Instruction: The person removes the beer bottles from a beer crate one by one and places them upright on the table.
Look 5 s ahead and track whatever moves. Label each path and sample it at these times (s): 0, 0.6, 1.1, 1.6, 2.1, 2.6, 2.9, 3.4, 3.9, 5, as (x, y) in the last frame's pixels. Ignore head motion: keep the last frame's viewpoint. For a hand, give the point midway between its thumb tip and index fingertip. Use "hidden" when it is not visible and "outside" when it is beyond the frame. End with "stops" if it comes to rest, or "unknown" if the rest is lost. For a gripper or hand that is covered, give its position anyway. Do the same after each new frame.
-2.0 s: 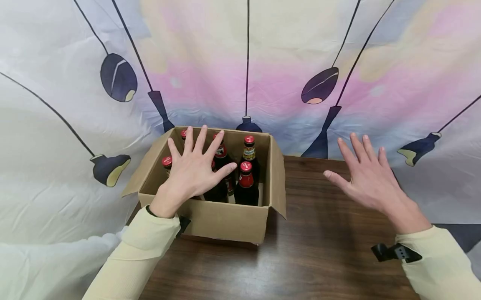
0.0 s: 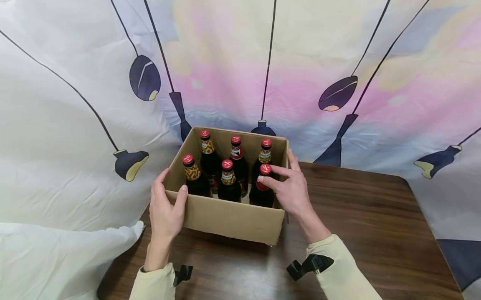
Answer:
green beer bottle with red neck label: (262, 190) (270, 183) (273, 176) (310, 130) (343, 161) (321, 177) (310, 179) (299, 179) (296, 177) (296, 175)
right hand: (258, 172) (264, 158) (271, 141) (338, 62) (358, 108) (324, 141) (310, 146) (298, 150) (294, 150) (295, 146)

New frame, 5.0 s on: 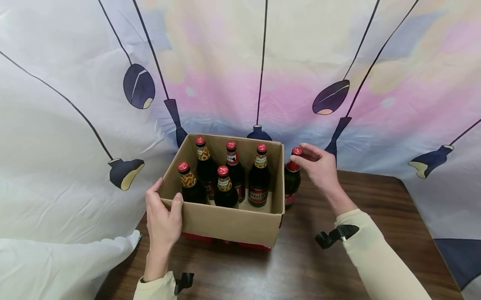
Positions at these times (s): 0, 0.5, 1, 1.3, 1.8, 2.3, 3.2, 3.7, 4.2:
green beer bottle with white and yellow neck label: (225, 188) (225, 188) (225, 188) (225, 188) (225, 189) (226, 188) (246, 171) (261, 157) (275, 137)
right hand: (290, 149) (270, 138) (230, 162) (220, 173) (214, 180) (214, 173) (240, 133) (259, 105) (272, 79)

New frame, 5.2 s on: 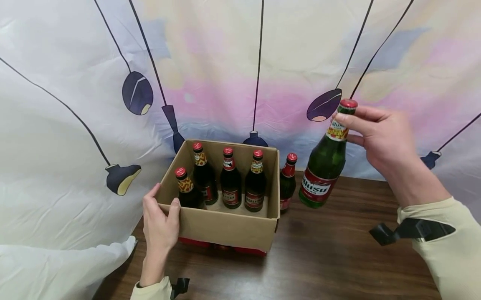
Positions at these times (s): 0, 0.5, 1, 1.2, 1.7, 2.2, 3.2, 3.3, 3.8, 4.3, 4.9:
green beer bottle with white and yellow neck label: hidden (315, 184) (307, 191) (307, 192) (304, 191) (304, 191) (287, 197) stops

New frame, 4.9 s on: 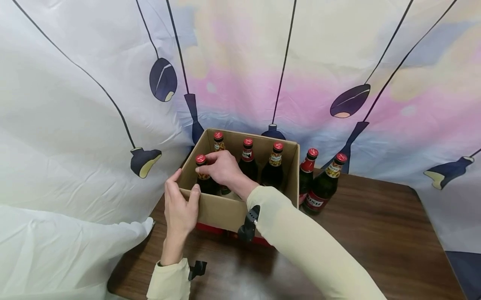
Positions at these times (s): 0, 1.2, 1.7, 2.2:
green beer bottle with yellow patterned neck label: (206, 178) (248, 169) (273, 160) (293, 136)
right hand: (191, 166) (237, 136) (268, 115) (297, 82)

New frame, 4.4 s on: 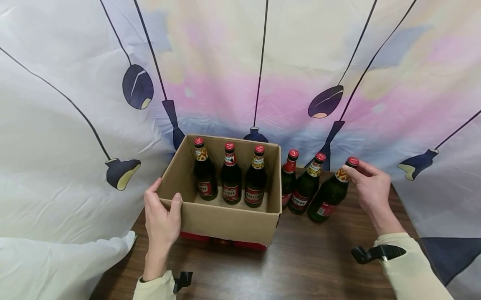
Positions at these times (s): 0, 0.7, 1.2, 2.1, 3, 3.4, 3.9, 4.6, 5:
green beer bottle with yellow patterned neck label: (330, 193) (328, 191) (329, 189) (333, 181) stops
green beer bottle with white and yellow neck label: (256, 178) (256, 178) (256, 178) (256, 178) (255, 178) (253, 180) (250, 179) (260, 167) (267, 153)
right hand: (342, 162) (340, 163) (338, 162) (269, 147) (248, 151) (242, 154) (245, 149) (257, 128) (266, 101)

